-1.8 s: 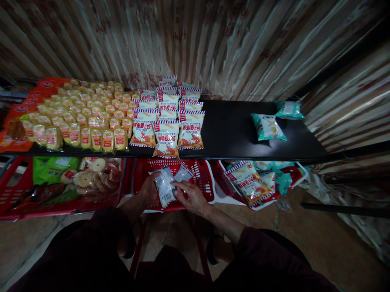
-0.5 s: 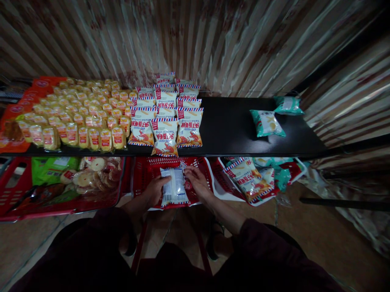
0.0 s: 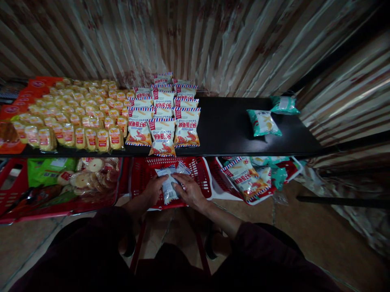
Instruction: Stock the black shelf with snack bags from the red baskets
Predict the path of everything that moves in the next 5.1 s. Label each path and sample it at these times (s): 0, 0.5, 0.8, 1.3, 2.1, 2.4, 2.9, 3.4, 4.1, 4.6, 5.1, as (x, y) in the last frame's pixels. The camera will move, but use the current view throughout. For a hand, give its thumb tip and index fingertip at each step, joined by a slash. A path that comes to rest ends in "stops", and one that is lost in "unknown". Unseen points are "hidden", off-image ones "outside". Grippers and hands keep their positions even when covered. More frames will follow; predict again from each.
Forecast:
white snack bag with striped edges: (168, 186) (174, 175) (177, 176) (178, 181) (193, 175) (197, 159) (194, 139) (192, 135) (191, 135) stops
left hand: (170, 176)/(168, 173) (166, 172)/(167, 173) (169, 175)/(172, 174) (176, 182)/(172, 180) (184, 183)/(182, 170) (188, 168)/(184, 152) (185, 149)/(181, 137) (183, 150)/(185, 136) (185, 153)/(189, 136) (184, 150)/(189, 136) (184, 148)/(189, 135)
right hand: (174, 185)/(170, 176) (171, 188)/(171, 174) (178, 184)/(177, 174) (185, 187)/(180, 179) (199, 189)/(193, 174) (201, 175)/(199, 159) (199, 151)/(200, 139) (196, 145)/(199, 135) (197, 146)/(203, 133) (191, 144)/(202, 130) (192, 141)/(201, 128)

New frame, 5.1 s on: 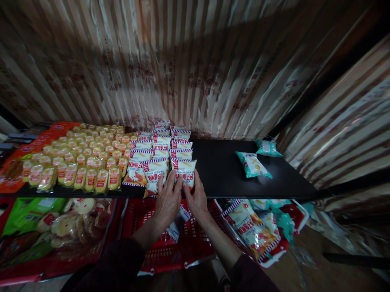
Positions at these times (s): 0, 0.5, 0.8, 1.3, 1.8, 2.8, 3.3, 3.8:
left hand: (178, 190)/(183, 176) (179, 185)/(182, 171) (179, 185)/(182, 171) (178, 188)/(181, 173) (176, 191)/(178, 175) (153, 192)/(162, 179) (154, 193)/(161, 178) (156, 194)/(161, 178)
right hand: (185, 183)/(194, 170) (185, 178)/(193, 165) (184, 177)/(194, 166) (183, 182)/(193, 168) (181, 184)/(194, 168) (178, 187)/(184, 170) (180, 183)/(186, 167) (179, 184)/(190, 168)

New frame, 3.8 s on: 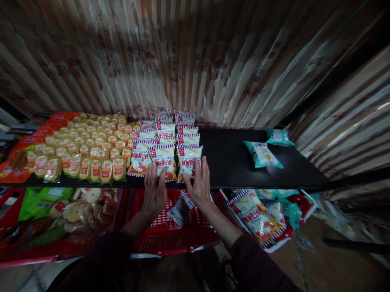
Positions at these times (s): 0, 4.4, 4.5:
white snack bag with striped edges: (180, 208) (168, 221) (169, 220)
right hand: (185, 175)/(196, 158) (178, 204)/(178, 204) (178, 202)/(178, 205)

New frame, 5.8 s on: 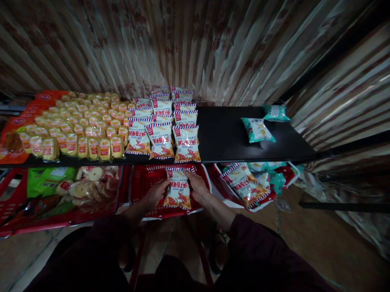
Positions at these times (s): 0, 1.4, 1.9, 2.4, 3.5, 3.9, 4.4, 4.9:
white snack bag with striped edges: (179, 188) (187, 195) (184, 193) (180, 195) (176, 201) (177, 200) (175, 199) (179, 196)
right hand: (182, 169)/(183, 173) (191, 206)/(191, 198) (187, 213)/(187, 195) (180, 218)/(182, 196) (186, 209)/(189, 190) (188, 209)/(189, 190) (188, 206)/(188, 187) (188, 202)/(189, 185)

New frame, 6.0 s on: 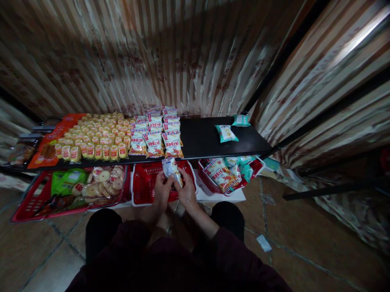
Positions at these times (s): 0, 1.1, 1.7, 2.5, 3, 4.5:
white snack bag with striped edges: (172, 173) (173, 174) (177, 179) (187, 167) (195, 164) (203, 159)
left hand: (173, 175)/(167, 171) (177, 170)/(175, 169) (179, 175)/(179, 171) (190, 167)/(185, 161) (200, 161)/(194, 160) (204, 154)/(200, 155)
right hand: (175, 179)/(177, 169) (186, 172)/(183, 168) (189, 171)/(184, 170) (196, 161)/(192, 159) (203, 157)/(198, 157) (211, 151)/(207, 154)

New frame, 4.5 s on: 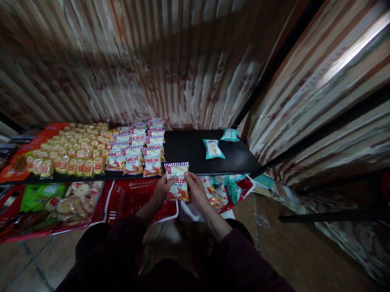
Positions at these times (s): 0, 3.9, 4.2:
white snack bag with striped edges: (177, 181) hidden (170, 127)

